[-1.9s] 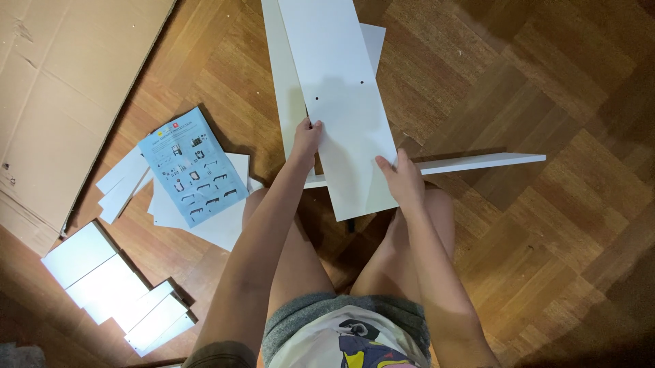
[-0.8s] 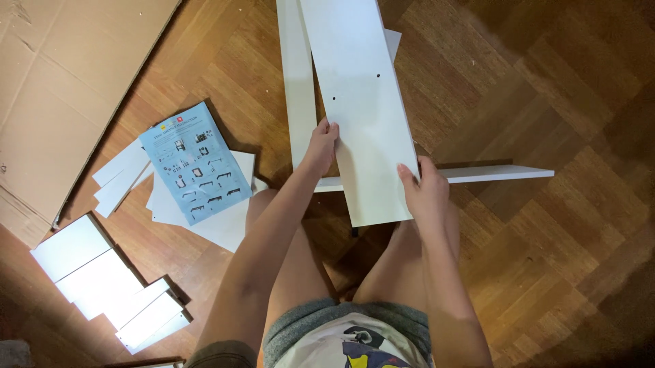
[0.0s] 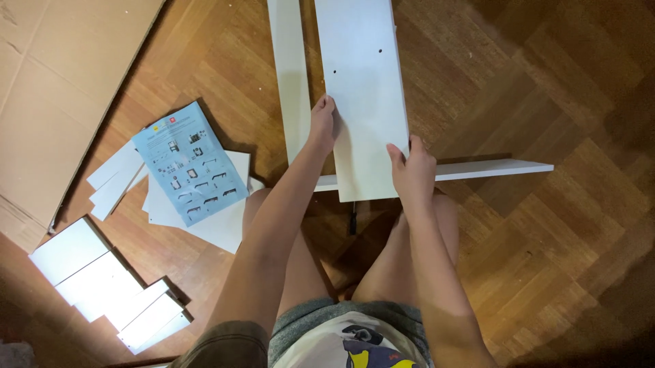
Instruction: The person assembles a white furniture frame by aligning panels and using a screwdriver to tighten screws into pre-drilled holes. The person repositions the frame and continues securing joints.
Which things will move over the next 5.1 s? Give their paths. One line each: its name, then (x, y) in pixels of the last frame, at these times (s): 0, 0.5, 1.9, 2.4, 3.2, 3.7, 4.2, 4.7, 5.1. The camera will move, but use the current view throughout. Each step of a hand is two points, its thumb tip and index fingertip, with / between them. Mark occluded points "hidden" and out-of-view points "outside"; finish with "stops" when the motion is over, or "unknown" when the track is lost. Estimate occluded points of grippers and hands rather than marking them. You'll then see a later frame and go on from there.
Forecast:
wide white panel with drilled holes: (358, 66) (337, 66) (319, 77) (316, 78) (301, 76) (312, 75) (320, 69) (307, 67) (303, 63)
narrow long white panel: (292, 72) (292, 72) (292, 72) (290, 89) (283, 88) (284, 84) (297, 82) (294, 79) (294, 76)
left hand: (327, 95)/(341, 91) (315, 131)/(307, 110) (301, 163)/(304, 161) (293, 158)/(286, 149) (292, 164)/(285, 148) (311, 132)/(302, 123) (299, 150)/(281, 133) (298, 141)/(286, 120) (299, 142)/(281, 119)
right hand: (389, 145)/(402, 144) (355, 134)/(368, 137) (326, 133)/(335, 129) (321, 144)/(336, 136) (307, 155)/(316, 148) (319, 159)/(326, 150) (324, 118)/(330, 70) (311, 118)/(313, 72) (307, 122)/(312, 78)

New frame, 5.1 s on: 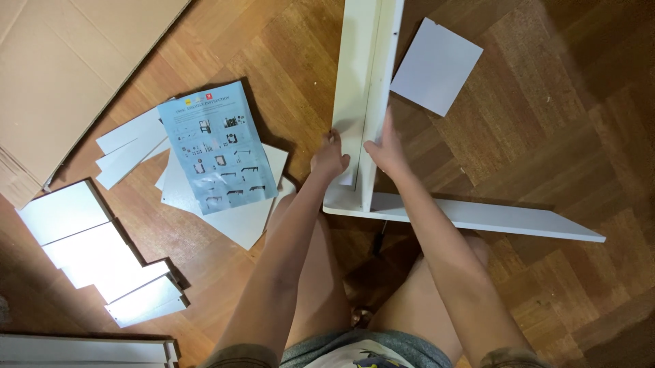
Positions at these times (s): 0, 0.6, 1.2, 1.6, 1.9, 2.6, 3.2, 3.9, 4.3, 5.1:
wide white panel with drilled holes: (382, 82) (381, 82) (376, 78) (372, 80) (379, 84) (381, 110) (417, 181) stops
narrow long white panel: (353, 82) (350, 87) (396, 140) stops
black-handled screwdriver: (379, 240) (379, 240) (379, 240) (379, 240) (379, 240) (379, 240) (379, 240) (400, 222) (412, 225) (412, 219)
left hand: (347, 156)/(333, 127) (346, 118)/(334, 95) (350, 130)/(339, 115) (352, 187)/(359, 166) (350, 195)/(371, 174) (356, 206)/(372, 186) (381, 228)/(395, 208) (385, 180)/(403, 176) (401, 168)/(421, 158) (401, 172)/(420, 162)
right hand: (368, 144)/(388, 101) (376, 103)/(392, 53) (369, 107)/(385, 60) (358, 146)/(367, 128) (364, 160)/(371, 153) (426, 252)/(424, 243) (428, 259)/(427, 255) (393, 225)/(409, 224) (412, 230)/(410, 226) (408, 219)/(413, 214)

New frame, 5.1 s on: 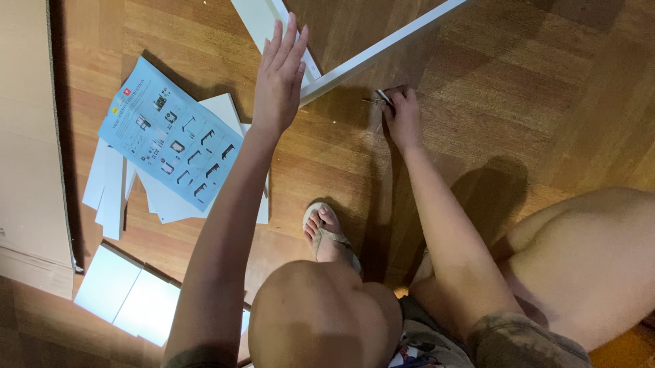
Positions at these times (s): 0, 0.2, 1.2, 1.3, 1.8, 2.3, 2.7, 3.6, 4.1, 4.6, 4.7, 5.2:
wide white panel with drilled holes: (280, 14) (280, 14) (280, 14) (280, 14) (280, 14) (280, 14) (280, 14) (280, 14) (280, 14) (280, 14) (280, 14) (295, 8)
black-handled screwdriver: (389, 102) (387, 101) (347, 103) (344, 103) (339, 107) (345, 128) (347, 121) (343, 117) (340, 125) (343, 128) (347, 123) (347, 125)
metal screw: (369, 100) (369, 103) (328, 91) (328, 90) (329, 85) (329, 87) (329, 87) (328, 87) (328, 87) (330, 91) (331, 95) (335, 98)
left hand: (300, 62)/(305, 28) (299, 63)/(305, 30) (303, 59)/(310, 25) (304, 58)/(310, 25) (303, 55)/(311, 21) (303, 53)/(310, 20) (302, 52)/(310, 19) (299, 54)/(308, 20) (297, 54)/(309, 26) (305, 55)/(314, 40) (301, 44)/(317, 37) (309, 59)/(318, 61)
right hand: (383, 107)/(385, 96) (380, 104)/(382, 99) (330, 99)/(330, 98) (329, 97)/(331, 97) (332, 84)/(331, 84) (341, 121)/(334, 118) (343, 118)/(341, 112) (343, 118)/(342, 109) (336, 115)/(331, 118) (331, 123)/(332, 124) (337, 125)/(337, 125) (343, 124)/(338, 131)

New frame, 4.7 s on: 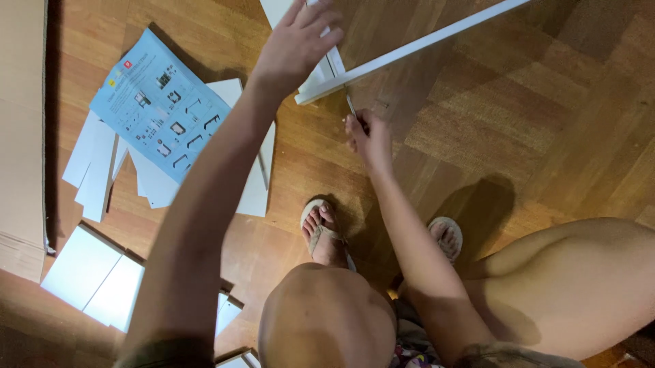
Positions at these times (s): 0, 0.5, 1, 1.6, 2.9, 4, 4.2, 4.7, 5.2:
wide white panel with drilled holes: (334, 56) outside outside outside (304, 17) stops
black-handled screwdriver: (359, 120) (359, 121) (361, 69) (360, 65) (362, 124) (357, 127) (354, 130) (362, 129) (353, 137)
left hand: (319, 35)/(335, 29) (324, 52)/(333, 54) (330, 55)/(328, 58) (321, 56)/(331, 56) (328, 99)/(344, 46) (327, 103)/(346, 43) (328, 101)/(350, 43) (325, 99)/(354, 45) (328, 102)/(354, 49)
right hand: (349, 120)/(349, 121) (355, 120)/(350, 127) (353, 73)/(359, 65) (351, 73)/(361, 66) (358, 133)/(362, 123) (352, 134)/(358, 126) (345, 134)/(351, 136) (350, 135)/(358, 140) (359, 124)/(345, 137)

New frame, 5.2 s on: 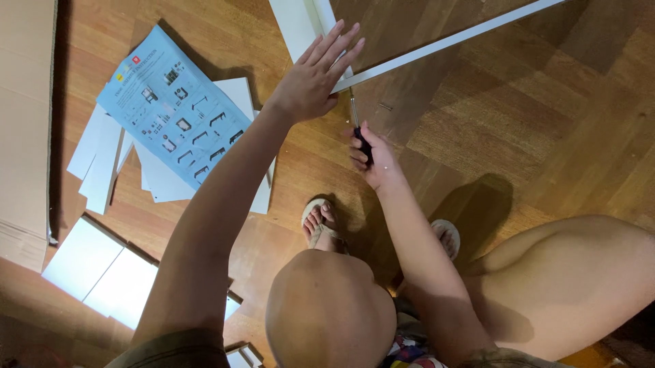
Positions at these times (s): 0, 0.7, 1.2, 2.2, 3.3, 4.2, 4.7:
black-handled screwdriver: (359, 133) (359, 131) (363, 129) (361, 127) (368, 122) stops
right hand: (365, 120)/(351, 133) (355, 123)/(351, 130) (358, 125)/(357, 138) (362, 114)/(351, 128) (359, 130)/(361, 130) (365, 124)/(368, 132) (357, 122)/(356, 126)

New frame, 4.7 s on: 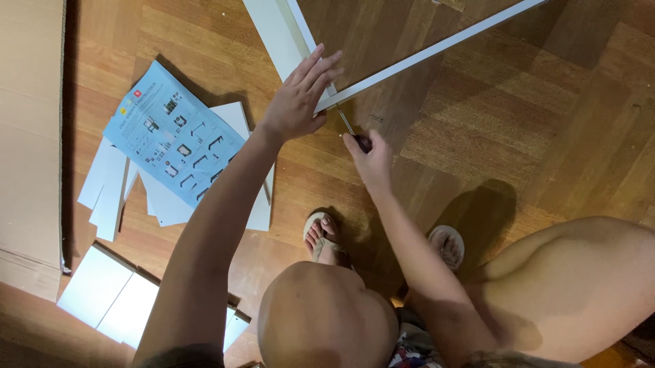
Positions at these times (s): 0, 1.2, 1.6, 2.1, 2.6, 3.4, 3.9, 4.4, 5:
right hand: (348, 136)/(348, 140) (346, 132)/(345, 150) (333, 141)/(344, 153) (344, 139)/(350, 144) (343, 135)/(350, 143) (350, 126)/(338, 146) (352, 129)/(350, 144) (347, 132)/(350, 136) (360, 122)/(347, 143)

